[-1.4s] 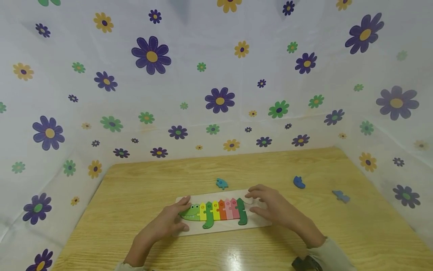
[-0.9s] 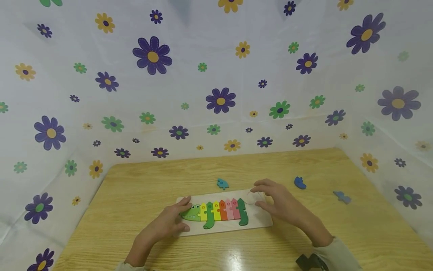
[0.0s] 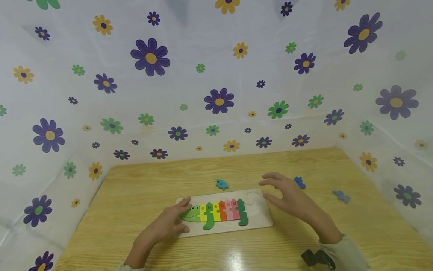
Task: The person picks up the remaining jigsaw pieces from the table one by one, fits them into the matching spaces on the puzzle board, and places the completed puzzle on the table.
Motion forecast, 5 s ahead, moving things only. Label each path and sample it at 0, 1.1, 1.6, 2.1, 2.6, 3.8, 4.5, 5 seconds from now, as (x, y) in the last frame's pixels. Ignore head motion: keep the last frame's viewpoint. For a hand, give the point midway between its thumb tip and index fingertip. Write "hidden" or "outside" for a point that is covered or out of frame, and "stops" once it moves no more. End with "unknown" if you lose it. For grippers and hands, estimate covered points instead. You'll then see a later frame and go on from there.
right hand: (262, 188) (273, 180) (278, 178) (284, 176) (290, 174) (306, 175) (312, 176) (316, 177)

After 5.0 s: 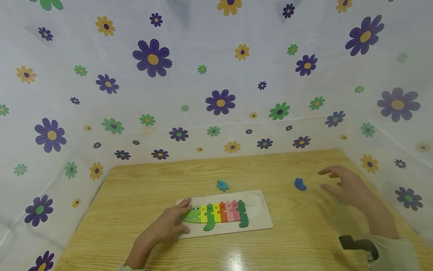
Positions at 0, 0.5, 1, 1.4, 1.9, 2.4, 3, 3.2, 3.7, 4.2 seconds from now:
right hand: (317, 179) (320, 179) (322, 179) (324, 180) (325, 181) (328, 183) (332, 186) (333, 188) (335, 192) (335, 197)

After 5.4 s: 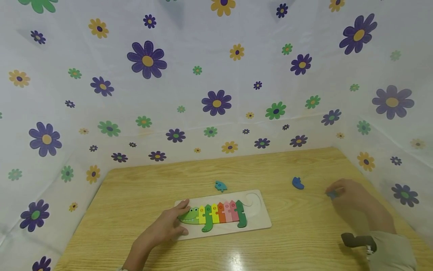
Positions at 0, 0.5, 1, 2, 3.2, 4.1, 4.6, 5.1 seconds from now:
light blue jigsaw piece: (333, 194) (334, 191) (335, 186) (337, 182) (339, 177) (339, 174) (338, 173) (335, 173)
right hand: (329, 194) (329, 190) (329, 187) (331, 183) (331, 177) stops

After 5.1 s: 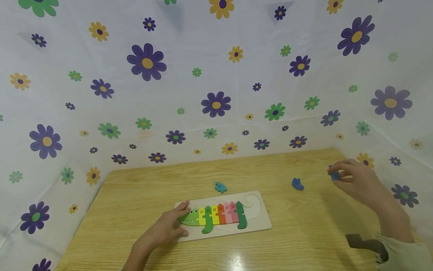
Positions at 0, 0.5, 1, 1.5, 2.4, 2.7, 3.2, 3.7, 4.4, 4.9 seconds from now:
light blue jigsaw piece: (334, 174) (329, 175) (324, 175) (320, 176) (312, 174) (311, 172) (308, 170) (307, 172) (299, 174) (295, 177)
right hand: (328, 176) (322, 177) (318, 177) (314, 178) (307, 178) (307, 176) (304, 174) (302, 176) (295, 179) (291, 181)

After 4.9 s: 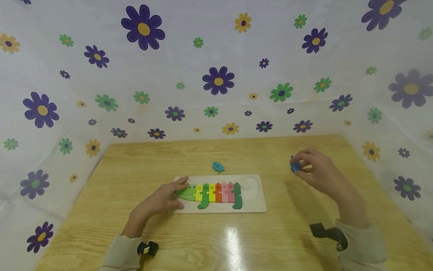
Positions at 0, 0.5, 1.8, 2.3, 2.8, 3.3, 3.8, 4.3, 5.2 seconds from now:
light blue jigsaw piece: (296, 164) (293, 166) (286, 168) (282, 169) (278, 170) (273, 171) (270, 174) (267, 174) (264, 176)
right hand: (291, 168) (289, 170) (282, 172) (279, 173) (276, 174) (271, 174) (267, 176) (265, 176) (263, 179)

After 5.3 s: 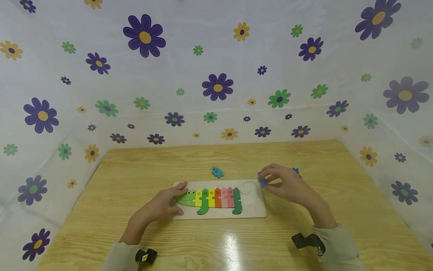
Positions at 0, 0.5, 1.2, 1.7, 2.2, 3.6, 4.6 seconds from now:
light blue jigsaw piece: (262, 181) (261, 183) (258, 185) (256, 186) (255, 187) (250, 192) (247, 196)
right hand: (262, 183) (260, 185) (257, 187) (256, 188) (255, 189) (250, 194) (245, 197)

